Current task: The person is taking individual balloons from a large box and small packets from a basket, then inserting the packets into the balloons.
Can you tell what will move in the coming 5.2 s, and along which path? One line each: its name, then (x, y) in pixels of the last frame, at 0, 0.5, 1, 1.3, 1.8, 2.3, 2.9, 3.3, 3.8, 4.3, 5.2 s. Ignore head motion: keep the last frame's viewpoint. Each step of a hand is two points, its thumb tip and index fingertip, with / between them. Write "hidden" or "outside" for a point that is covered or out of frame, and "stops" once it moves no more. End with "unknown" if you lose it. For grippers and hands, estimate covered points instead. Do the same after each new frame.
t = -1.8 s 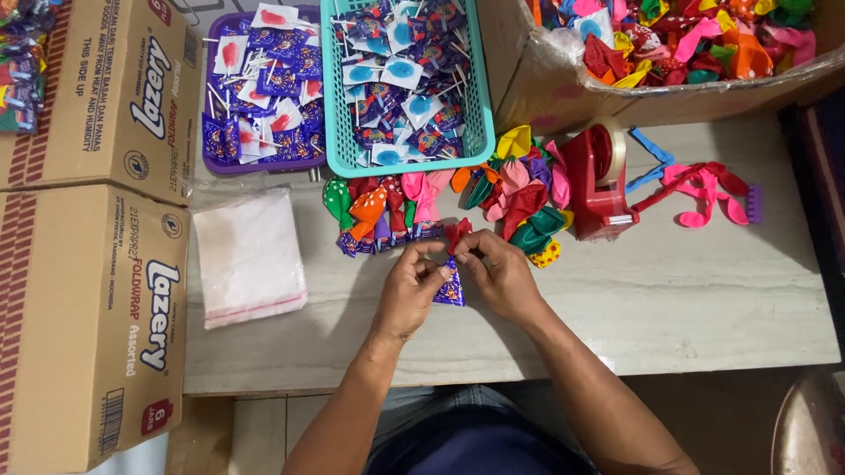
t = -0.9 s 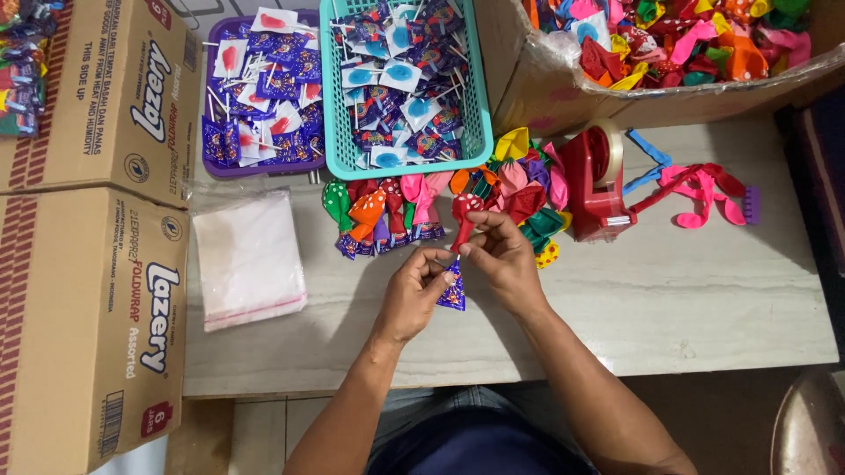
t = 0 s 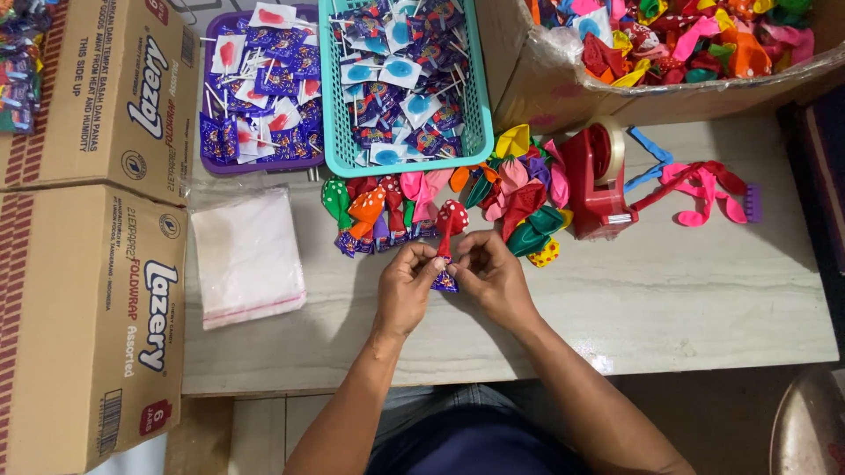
red polka-dot balloon: (452, 222) (462, 221) (456, 224) (455, 224) (442, 219) (435, 222) (434, 229) (417, 241) (438, 235) (425, 239) (432, 217)
left hand: (440, 260)/(437, 253) (445, 269)/(442, 253) (448, 273)/(440, 258) (447, 269)/(439, 256) (439, 258)/(437, 254) (446, 257)/(447, 258) (419, 245)/(425, 242) (415, 214)/(415, 210) (414, 242)/(426, 246) (429, 239)/(422, 229) (446, 262)/(446, 271)
right hand: (451, 270)/(459, 246) (452, 267)/(456, 252) (458, 263)/(460, 259) (459, 268)/(459, 266) (446, 275)/(455, 263) (452, 268)/(464, 261) (453, 266)/(462, 258) (451, 278)/(457, 268) (453, 273)/(458, 260) (450, 277)/(455, 267) (454, 260)/(464, 258)

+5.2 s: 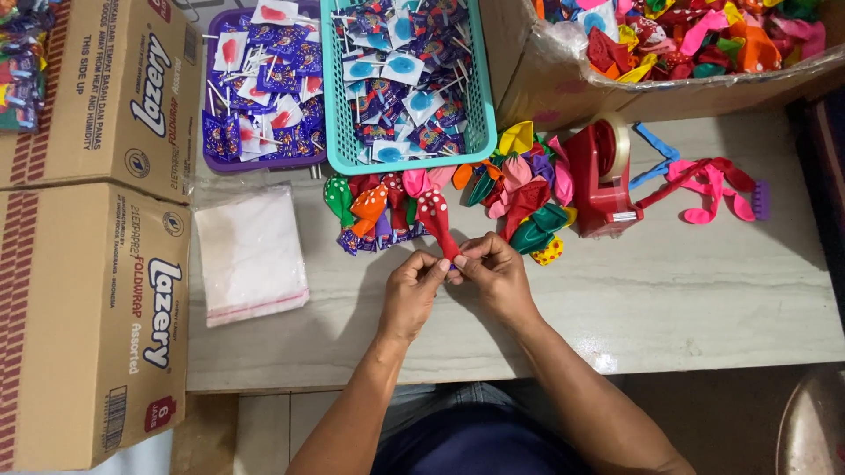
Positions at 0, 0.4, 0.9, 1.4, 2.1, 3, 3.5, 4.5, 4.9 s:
red polka-dot balloon: (434, 215) (390, 210) (384, 197) stops
purple lollipop packet: (454, 267) (402, 259) (388, 252) (373, 245) stops
plain red balloon: (527, 199) (527, 199) (527, 199) (533, 204) (441, 227) (445, 215) (453, 211) (462, 225) (470, 219)
left hand: (448, 261)/(449, 270) (394, 255)/(392, 250) (369, 229)/(362, 229) (455, 245)/(449, 243) (438, 235)/(433, 221) (287, 148)/(275, 139) (414, 242)/(425, 238) (444, 246)/(446, 243) (441, 243)/(442, 244)
right hand: (456, 259)/(466, 257) (443, 267)/(443, 262) (505, 232)/(509, 224) (525, 207)/(527, 203) (442, 250)/(448, 214) (452, 241)/(449, 216) (473, 220)/(465, 216) (451, 245)/(458, 242) (455, 245)/(453, 234)

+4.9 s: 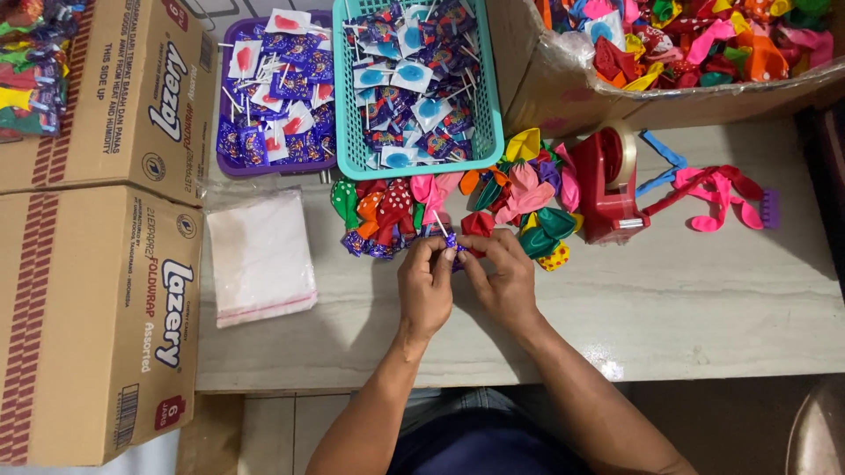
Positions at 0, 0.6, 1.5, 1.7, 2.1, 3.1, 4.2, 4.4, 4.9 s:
plain red balloon: (477, 224) (467, 231) (482, 217) (481, 218) (478, 223) (467, 210) (470, 216) (457, 211) (459, 214)
purple lollipop packet: (452, 247) (452, 259) (464, 286) (463, 283) (460, 284) (457, 269) (457, 275) stops
left hand: (448, 247)/(449, 248) (441, 246)/(442, 241) (465, 271)/(465, 261) (461, 270)/(456, 252) (457, 269)/(459, 253) (452, 263)/(446, 250) (457, 263)/(451, 256) (445, 254)/(439, 248) (450, 253)/(445, 249)
right hand: (462, 249)/(460, 239) (479, 247)/(458, 241) (476, 243)/(485, 204) (475, 249)/(494, 194) (463, 265)/(507, 191) (454, 272)/(471, 243) (462, 253)/(470, 251) (460, 262)/(465, 259) (454, 270)/(462, 260)

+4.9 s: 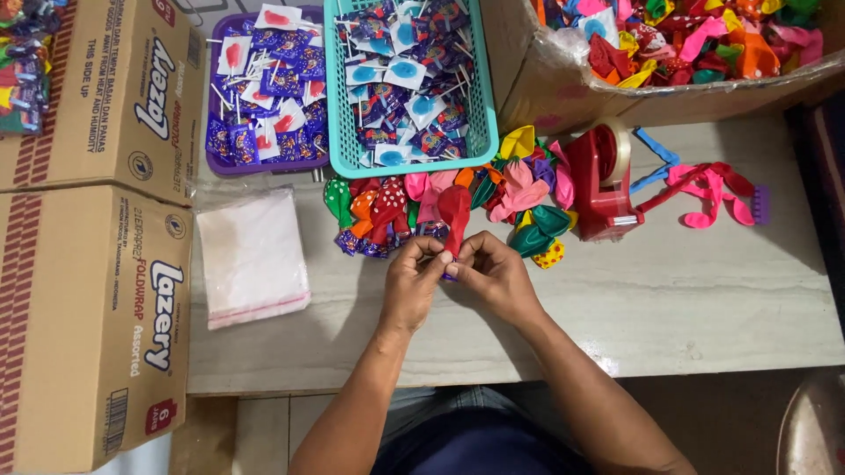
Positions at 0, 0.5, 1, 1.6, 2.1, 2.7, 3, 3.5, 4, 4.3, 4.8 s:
plain red balloon: (454, 212) (453, 219) (443, 219) (399, 194) (405, 195) stops
purple lollipop packet: (449, 273) (466, 272) (450, 279) hidden hidden (393, 240) stops
dark green balloon: (482, 189) (482, 189) (482, 189) (482, 189) (482, 189) (482, 193) (497, 209) (457, 220) (423, 185) (398, 182) (389, 183)
left hand: (445, 251)/(440, 248) (457, 266)/(457, 266) (450, 265)/(444, 262) (389, 227)/(376, 226) (408, 223)/(395, 224) (478, 210)/(475, 202) (488, 213)/(492, 205) (423, 202)/(421, 197) (261, 149)/(255, 149) (256, 141)/(243, 131) (264, 124)/(253, 118)
right hand: (449, 269)/(457, 259) (470, 257)/(475, 253) (454, 270)/(458, 264) (452, 266)/(447, 259) (481, 245)/(479, 241) (513, 215)/(514, 212) (495, 223)/(495, 187) (492, 226)/(485, 210) (447, 204)/(444, 181) (418, 186)/(412, 168) (408, 175)/(397, 162)

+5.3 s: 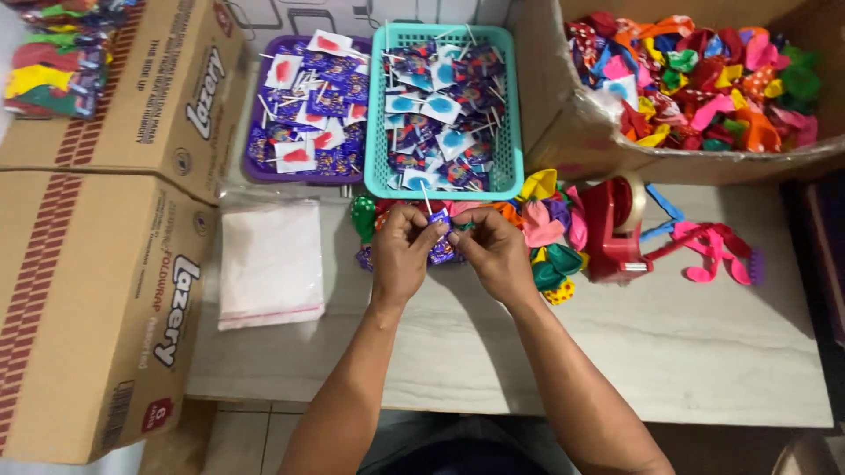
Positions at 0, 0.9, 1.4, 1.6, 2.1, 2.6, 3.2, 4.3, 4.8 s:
dark green balloon: hidden hidden (490, 249) (506, 239) (498, 246) (473, 233) (485, 236) (487, 240) (461, 222)
purple lollipop packet: (440, 235) (477, 255) (473, 263) (478, 297) (478, 307) (476, 298) (476, 291) (474, 295) (462, 280)
left hand: (443, 225)/(422, 226) (476, 256)/(470, 247) (469, 253)/(469, 244) (483, 286)/(482, 276) (481, 293)/(480, 287) (471, 279)/(466, 272) (470, 273)/(468, 271) (470, 289)/(463, 280) (456, 271)/(447, 266)
right hand: (454, 238)/(458, 218) (490, 255)/(482, 243) (502, 257)/(499, 229) (512, 245)/(515, 238) (505, 253)/(508, 244) (485, 277)/(484, 271) (478, 287)/(487, 267) (484, 280)/(484, 278) (483, 295)/(480, 292)

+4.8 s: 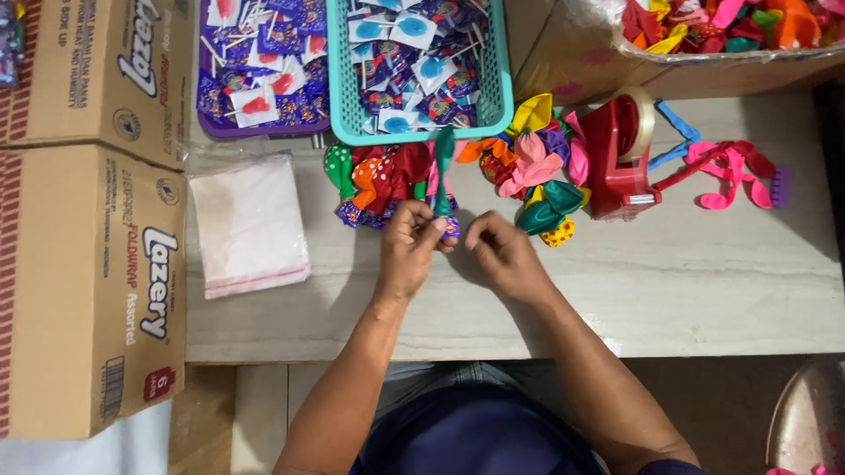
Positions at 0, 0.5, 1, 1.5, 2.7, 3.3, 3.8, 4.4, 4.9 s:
dark green balloon: (444, 165) (464, 179) (458, 192) (417, 168) (422, 160) (422, 160) hidden hidden hidden
purple lollipop packet: (449, 228) (462, 245) (456, 248) (419, 216) hidden hidden hidden hidden hidden
light pink balloon: (537, 170) (537, 170) (537, 170) (537, 170) (521, 167) (461, 190) (429, 183) (383, 158) (351, 162)
left hand: (442, 220)/(432, 214) (455, 233)/(448, 227) (452, 243)/(449, 235) (415, 214)/(407, 207) (490, 199)/(480, 176) (457, 191)/(455, 191) (396, 168)/(402, 174) (257, 113)/(244, 100) (267, 117)/(252, 102)
right hand: (471, 244)/(468, 241) (464, 234)/(467, 234) (463, 238)/(463, 236) (423, 217)/(427, 194) (530, 165)/(525, 167) (471, 197)/(476, 187) (447, 206)/(442, 193) (397, 173)/(384, 149) (355, 168)/(342, 146)

